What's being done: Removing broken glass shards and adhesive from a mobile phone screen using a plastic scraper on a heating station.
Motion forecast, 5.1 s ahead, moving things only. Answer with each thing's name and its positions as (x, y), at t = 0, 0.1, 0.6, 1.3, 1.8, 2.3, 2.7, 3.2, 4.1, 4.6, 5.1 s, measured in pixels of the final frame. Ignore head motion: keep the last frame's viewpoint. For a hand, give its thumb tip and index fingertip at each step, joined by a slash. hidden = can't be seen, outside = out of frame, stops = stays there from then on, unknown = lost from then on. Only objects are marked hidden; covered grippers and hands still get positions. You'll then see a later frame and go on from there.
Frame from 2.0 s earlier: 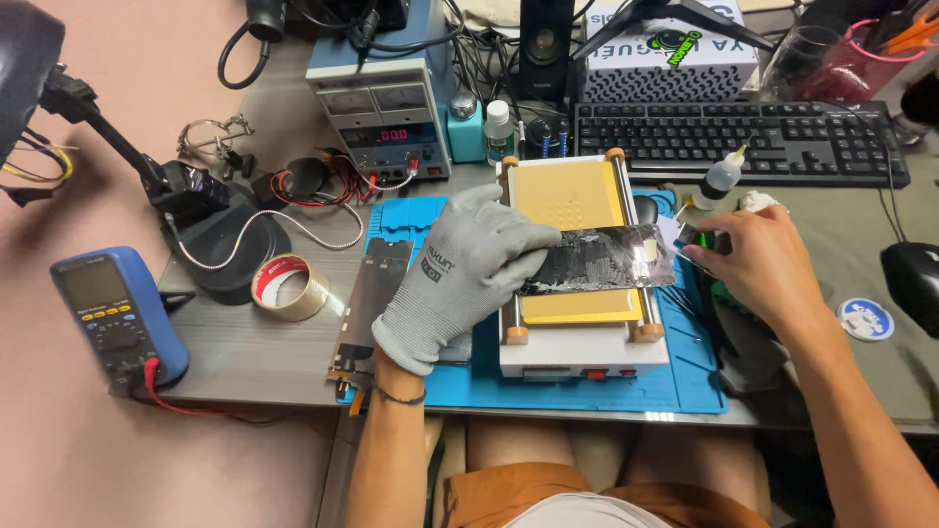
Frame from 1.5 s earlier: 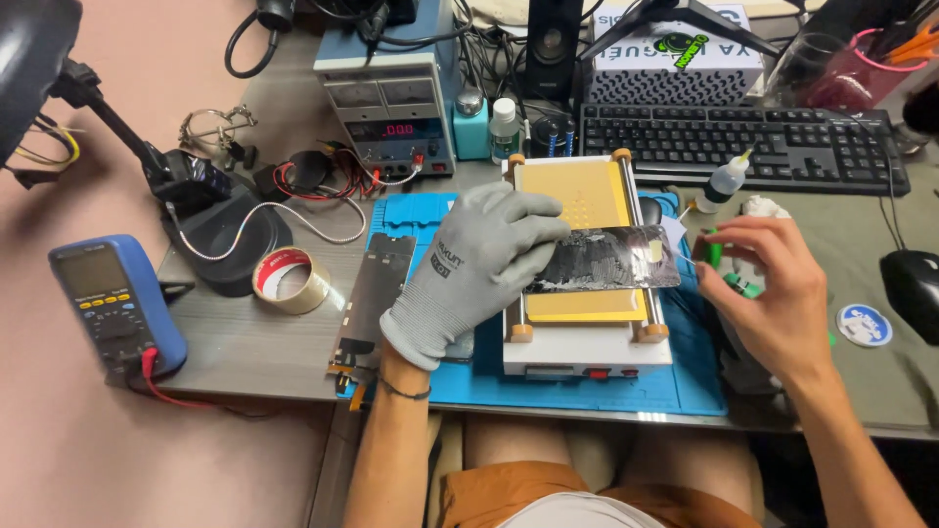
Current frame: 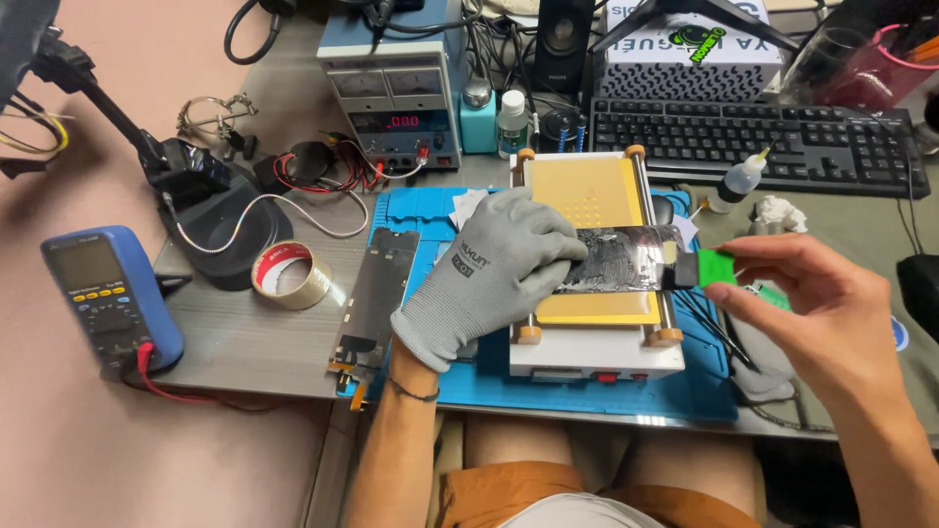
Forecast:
green scraper with metal blade: (704, 268) (733, 256) (696, 293) (690, 293) (686, 289) (683, 288) (681, 290) stops
right hand: (711, 293)/(726, 245) (736, 273)/(764, 246) (702, 319)/(707, 295) (696, 322)/(694, 294) (692, 319)/(688, 289) (695, 319)/(687, 288) (696, 320)/(683, 289) (699, 323)/(682, 291) (698, 309)/(679, 282) (701, 315)/(677, 287) (703, 316)/(680, 293)

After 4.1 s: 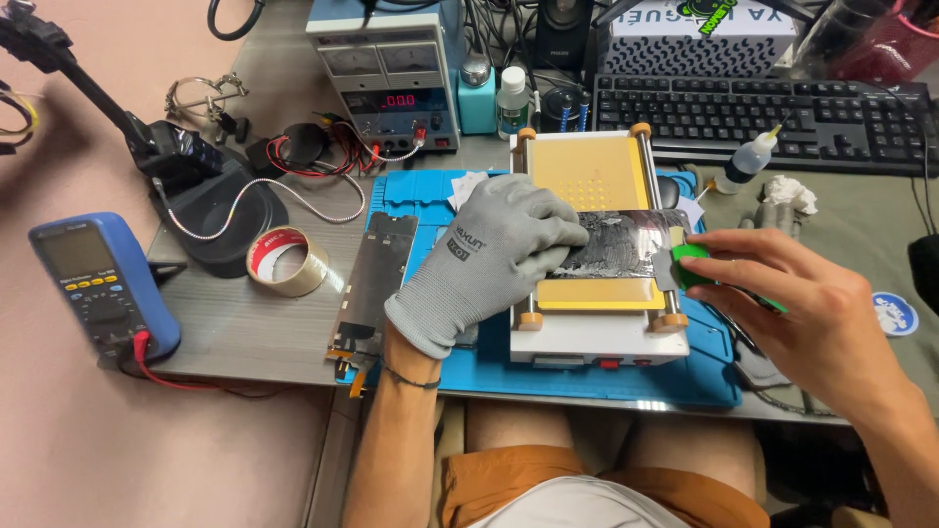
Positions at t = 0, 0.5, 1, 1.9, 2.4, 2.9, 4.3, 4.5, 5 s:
green scraper with metal blade: (681, 267) (680, 271) (678, 274) (676, 274) (674, 274) (666, 279) (655, 279) (654, 272) (653, 265)
left hand: (568, 248)/(585, 246) (569, 251)/(585, 245) (571, 250)/(584, 246) (567, 241)/(586, 245) (569, 248)/(584, 247) (568, 246)/(585, 245) (565, 247)/(585, 246) (554, 239)/(580, 236) (535, 197)/(559, 188)
right hand: (702, 294)/(683, 266) (705, 299)/(681, 271) (707, 301)/(683, 277) (703, 300)/(677, 272) (696, 301)/(675, 270) (690, 307)/(668, 270) (673, 300)/(663, 278) (671, 293)/(663, 265) (665, 285)/(656, 262)

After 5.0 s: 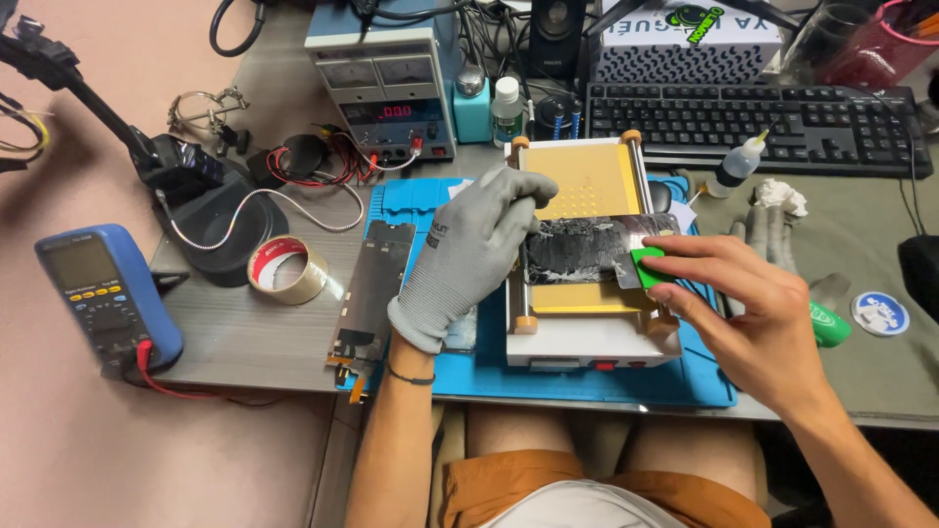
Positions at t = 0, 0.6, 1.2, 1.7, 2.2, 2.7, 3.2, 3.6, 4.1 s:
green scraper with metal blade: (643, 268) (636, 277) (547, 246) (603, 250) (662, 265) (665, 279) (666, 273) (646, 268) (646, 268)
left hand: (526, 204)/(550, 195) (604, 282)/(628, 252) (466, 236)/(498, 254) (444, 255)/(469, 239) (473, 212)/(460, 226) (547, 251)/(570, 250) stops
right hand: (654, 288)/(645, 265) (641, 292)/(637, 268) (562, 255)/(561, 246) (621, 260)/(617, 247) (674, 294)/(684, 263) (673, 308)/(669, 279) (674, 303)/(681, 277) (654, 295)/(655, 269) (655, 296)/(650, 269)

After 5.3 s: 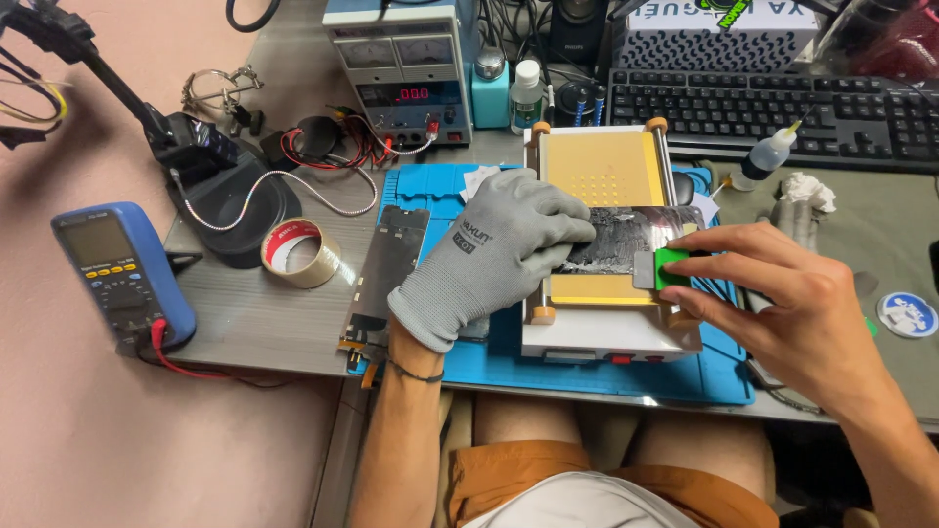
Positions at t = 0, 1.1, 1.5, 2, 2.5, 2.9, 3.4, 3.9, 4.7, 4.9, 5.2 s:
green scraper with metal blade: (662, 268) (656, 273) (653, 273) (651, 273) (647, 274) (644, 275) (641, 274) (640, 276) (637, 266) (643, 259) (649, 254)
left hand: (570, 248)/(591, 242) (569, 249)/(590, 242) (571, 249)/(591, 243) (570, 250)/(591, 243) (571, 249)/(590, 242) (570, 251)/(592, 242) (570, 250)/(592, 242) (570, 250)/(592, 242) (563, 234)/(588, 227) (557, 209)/(583, 201) (569, 208)/(590, 203)
right hand: (673, 301)/(667, 272) (670, 304)/(663, 276) (670, 302)/(659, 277) (668, 304)/(657, 275) (663, 304)/(652, 278) (659, 305)/(651, 279) (657, 304)/(648, 279) (653, 297)/(649, 284) (653, 283)/(645, 273) (653, 277)/(649, 268) (659, 271)/(656, 258)

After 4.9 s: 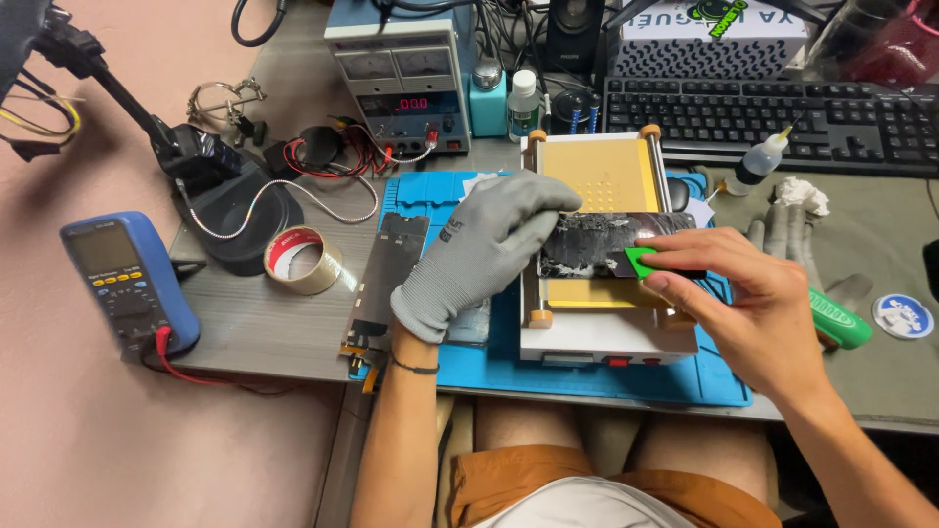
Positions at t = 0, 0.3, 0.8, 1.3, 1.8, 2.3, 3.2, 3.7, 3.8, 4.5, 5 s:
clear squeeze bottle with yellow nozzle: (759, 164) (759, 164) (759, 164) (759, 164) (759, 164) (759, 164) (759, 164) (759, 164) (759, 164) (763, 158) (715, 229)
left hand: (552, 214)/(578, 206) (564, 213)/(584, 208) (614, 262)/(634, 242) (459, 252)/(478, 264) (448, 249)/(483, 224) (508, 215)/(509, 221) (542, 245)/(579, 250) (562, 254)/(578, 252) (553, 250)/(577, 254) (559, 246)/(581, 251) (566, 256)/(584, 249)
right hand: (647, 280)/(643, 270) (652, 274)/(650, 261) (646, 275)/(643, 260) (643, 270)/(637, 257) (641, 277)/(640, 257) (658, 289)/(661, 268) (653, 297)/(650, 268) (657, 284)/(651, 257) (679, 263)/(672, 242) (731, 169)/(756, 148) (711, 217)/(666, 200)

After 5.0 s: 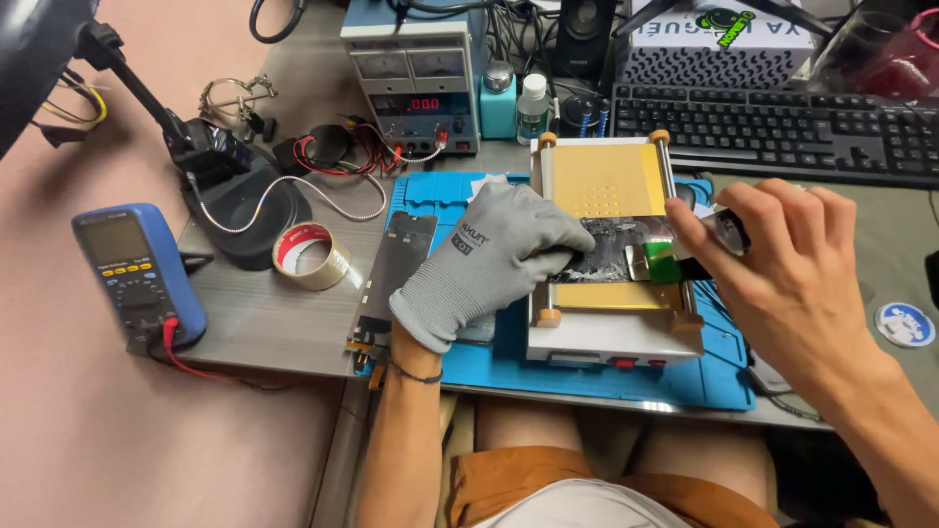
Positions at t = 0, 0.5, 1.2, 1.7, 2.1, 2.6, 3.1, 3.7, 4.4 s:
clear squeeze bottle with yellow nozzle: (719, 235) (698, 236) (692, 234) (690, 236) (676, 241) (666, 239) (700, 237) (794, 192) (764, 198)
left hand: (572, 258)/(589, 252) (552, 248)/(586, 255) (564, 254)/(586, 258) (567, 258)/(590, 258) (569, 258)/(591, 254) (568, 262)/(591, 255) (567, 263)/(588, 258) (560, 253)/(589, 255) (558, 255)/(589, 253)
right hand: (714, 223)/(671, 205) (691, 211)/(661, 207) (690, 217)/(658, 210) (677, 215)/(653, 209) (696, 216)/(639, 205) (685, 221)/(629, 206) (679, 229)/(661, 209) (770, 205)/(796, 171) (696, 291)/(691, 242)

